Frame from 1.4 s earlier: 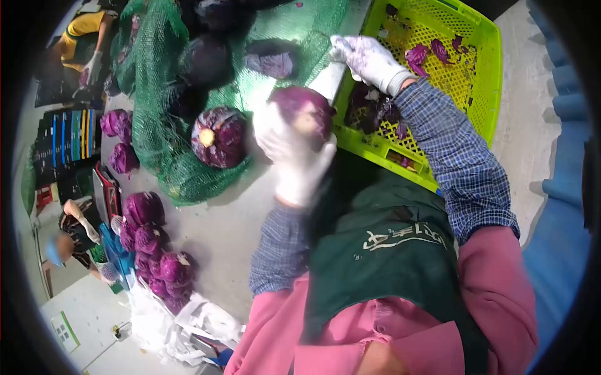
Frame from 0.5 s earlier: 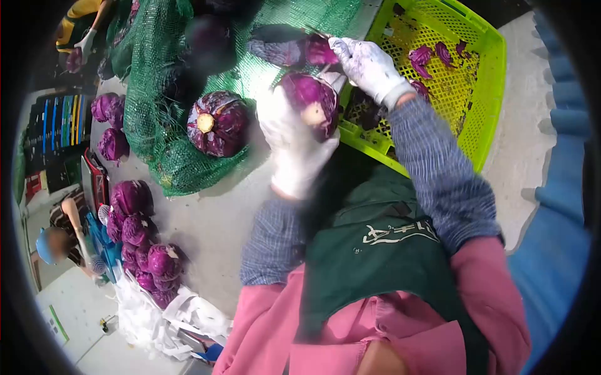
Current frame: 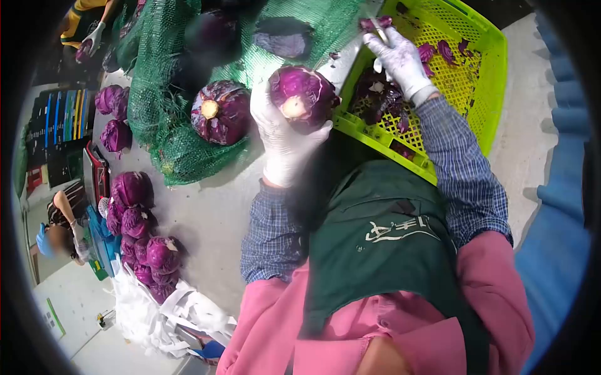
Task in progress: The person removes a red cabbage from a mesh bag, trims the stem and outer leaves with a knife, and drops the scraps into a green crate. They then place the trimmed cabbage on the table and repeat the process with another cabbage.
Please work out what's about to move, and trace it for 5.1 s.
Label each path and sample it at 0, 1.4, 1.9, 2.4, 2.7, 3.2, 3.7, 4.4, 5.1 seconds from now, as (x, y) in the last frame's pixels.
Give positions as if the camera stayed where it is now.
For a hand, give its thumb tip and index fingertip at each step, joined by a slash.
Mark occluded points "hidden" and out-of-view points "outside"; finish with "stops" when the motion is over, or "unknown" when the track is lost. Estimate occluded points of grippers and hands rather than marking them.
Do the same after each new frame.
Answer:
red cabbage: (301, 97) (318, 77) (318, 80) (309, 95) (294, 69) (319, 65) (327, 88) (312, 96) (314, 100)
curved knife: (379, 30) (343, 55) hidden hidden hidden (382, 41) (371, 68) (340, 76) (354, 89)
large purple cabbage leaf: hidden hidden hidden (336, 65) (349, 63) (366, 49) stops
left hand: (326, 123)/(265, 77) (338, 104)/(294, 57) (336, 108)/(293, 60) (337, 124)/(283, 77) (282, 93)/(281, 65) (313, 109)/(303, 69) (326, 109)/(304, 65) (342, 130)/(293, 66) (327, 126)/(289, 71)
right hand: (366, 43)/(369, 40) (343, 85)/(344, 68) (338, 73)/(337, 63) (338, 62)/(340, 68) (413, 50)/(411, 52) (363, 70)/(345, 44) (360, 104)/(359, 50) (336, 104)/(336, 60) (348, 100)/(345, 78)

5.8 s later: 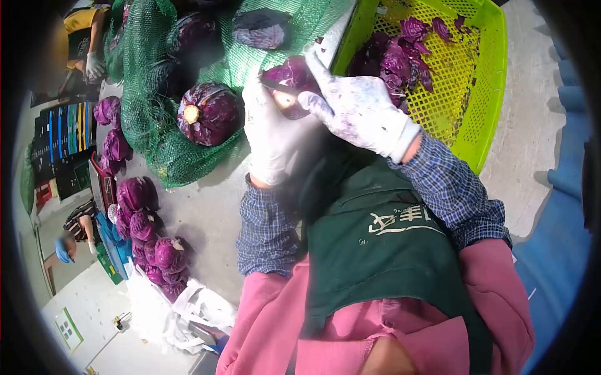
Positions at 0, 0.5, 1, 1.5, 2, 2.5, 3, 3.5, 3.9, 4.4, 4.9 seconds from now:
red cabbage: (292, 87) (295, 89) (301, 71) (343, 99) (350, 116) (339, 106) (331, 108) (331, 112) (287, 100) (343, 138) (354, 147)
curved knife: (286, 89) (323, 52) (411, 35) (410, 46) (408, 62) (473, 79) (366, 67) (402, 83) (411, 99) (425, 124) (421, 131)
left hand: (321, 110)/(259, 67) (316, 113)/(257, 69) (261, 104)/(280, 58) (314, 138)/(325, 64) (395, 152)/(382, 112) (323, 124)/(342, 89) (355, 123)/(328, 85) (284, 115)/(317, 84) (253, 115)/(319, 78) (291, 126)/(350, 100) (303, 140)/(356, 111)
right hand: (306, 100)/(317, 52) (308, 70)/(319, 52) (393, 61)/(398, 38) (396, 83)/(403, 79) (389, 95)/(374, 76) (436, 159)/(419, 131) (363, 112)/(367, 68) (372, 139)/(380, 123) (433, 83)/(440, 55) (385, 171)/(398, 121) (391, 173)/(401, 132)

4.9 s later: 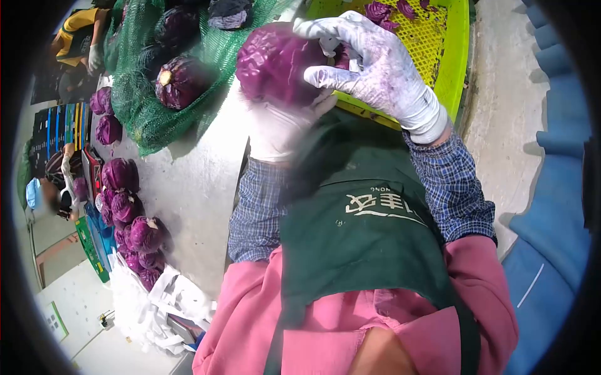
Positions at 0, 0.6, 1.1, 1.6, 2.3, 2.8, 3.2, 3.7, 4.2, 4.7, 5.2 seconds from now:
red cabbage: (283, 67) (267, 63) (275, 94) (253, 83) (270, 88) (255, 73) (270, 37) (291, 46) (280, 56) (286, 80) (279, 58)
curved knife: (327, 27) (331, 40) (325, 65) (320, 87) (351, 26) outside outside (313, 45) (330, 7) (332, 21) (326, 39)
left hand: (241, 73)/(294, 53) (212, 96)/(264, 47) (230, 110)/(246, 79) (198, 131)/(221, 84) (272, 79)/(245, 52) (265, 139)/(231, 21) (299, 74)/(262, 20) (322, 93)/(264, 23) (283, 95)/(255, 55) (280, 125)/(260, 70) (276, 87)/(271, 37)
right hand: (312, 76)/(308, 31) (313, 88)/(330, 75) (328, 76)/(327, 72) (345, 99)/(331, 57) (320, 70)/(317, 61) (299, 41)/(306, 43) (280, 46)/(288, 4) (333, 35)/(321, 12) (316, 54)/(307, 19) (319, 61)/(314, 36) (329, 35)/(325, 26)

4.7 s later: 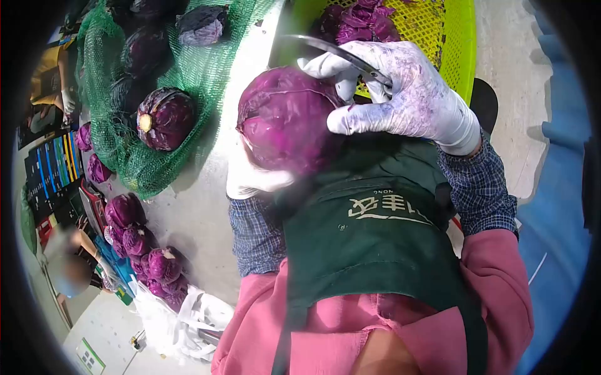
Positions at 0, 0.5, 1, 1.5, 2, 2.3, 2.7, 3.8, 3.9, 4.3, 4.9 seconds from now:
red cabbage: (288, 119) (284, 125) (260, 144) (277, 152) (272, 155) (189, 224) (149, 238) (121, 206) stops
red cabbage: (165, 118) (165, 118) (165, 118) (165, 118) (165, 118) (165, 118) (165, 118) (181, 90) (183, 84) (227, 38) (239, 30)
curved knife: (346, 55) (340, 83) (330, 43) (304, 72) (342, 72) (310, 89) (305, 93) (205, 73) (206, 64) (263, 19) outside
left hand: (290, 178)/(253, 100) (287, 160)/(264, 82) (296, 131)/(266, 89) (286, 165)/(269, 122) (319, 159)/(297, 121) (186, 250)/(184, 200) (141, 252)/(157, 225) (201, 111)/(150, 84) (200, 107)/(150, 68) (238, 43)/(198, 27) (255, 41)/(207, 10)
right hand: (335, 118)/(322, 76) (342, 75)/(338, 66) (322, 90)/(302, 87) (324, 116)/(313, 102) (327, 109)/(322, 84) (321, 118)/(308, 84) (332, 109)/(308, 88) (199, 78)/(207, 83) (205, 79)/(211, 83) (273, 28)/(275, 21) outside

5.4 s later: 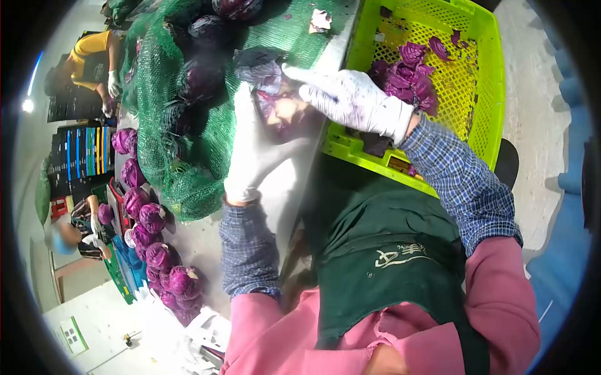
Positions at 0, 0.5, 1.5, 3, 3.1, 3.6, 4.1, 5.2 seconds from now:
red cabbage: (285, 111) (289, 101) (269, 111) (290, 115) (300, 114) (312, 105) (310, 107) (313, 96)
curved knife: (282, 67) (299, 47) (278, 97) (360, 33) (282, 61) (335, 78) (389, 72) (342, 41)
left hand: (307, 140)/(253, 79) (310, 134)/(255, 83) (300, 126)/(234, 101) (296, 155)/(256, 104) (298, 153)/(265, 91) (329, 141)/(291, 76) (312, 140)/(288, 70) (339, 121)/(276, 80)
right hand: (305, 96)/(292, 70) (302, 55)/(300, 49) (296, 112)/(292, 85) (333, 55)/(361, 15) (295, 109)/(283, 59) (329, 97)/(331, 80) (393, 87)/(400, 65) (355, 56)/(348, 64)

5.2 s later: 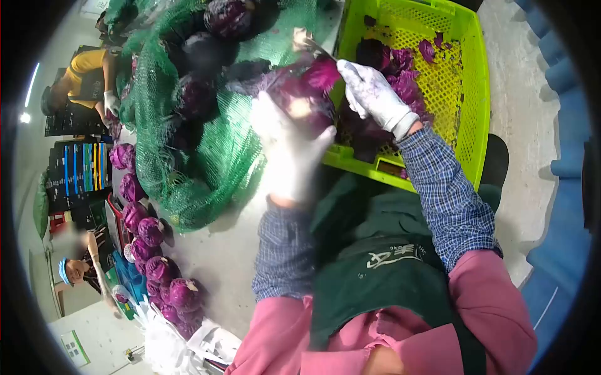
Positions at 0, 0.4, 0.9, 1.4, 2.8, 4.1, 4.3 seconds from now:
red cabbage: (300, 106) (271, 121) (287, 112) (309, 117) (245, 168) (272, 197) (230, 243)
curved knife: (325, 53) (399, 69) (312, 95) (317, 88) (363, 106) (368, 139) (400, 121)
left hand: (326, 129)/(265, 92) (293, 128)/(238, 121) (313, 140)/(255, 100) (328, 141)/(277, 96) (211, 200)/(250, 143) (232, 234)/(254, 174) (211, 273)/(216, 221)
right hand: (337, 65)/(333, 74) (382, 77)/(381, 89) (306, 120)/(314, 80) (325, 107)/(324, 86) (360, 134)/(350, 122) (377, 181)/(332, 173) (403, 151)/(366, 149)

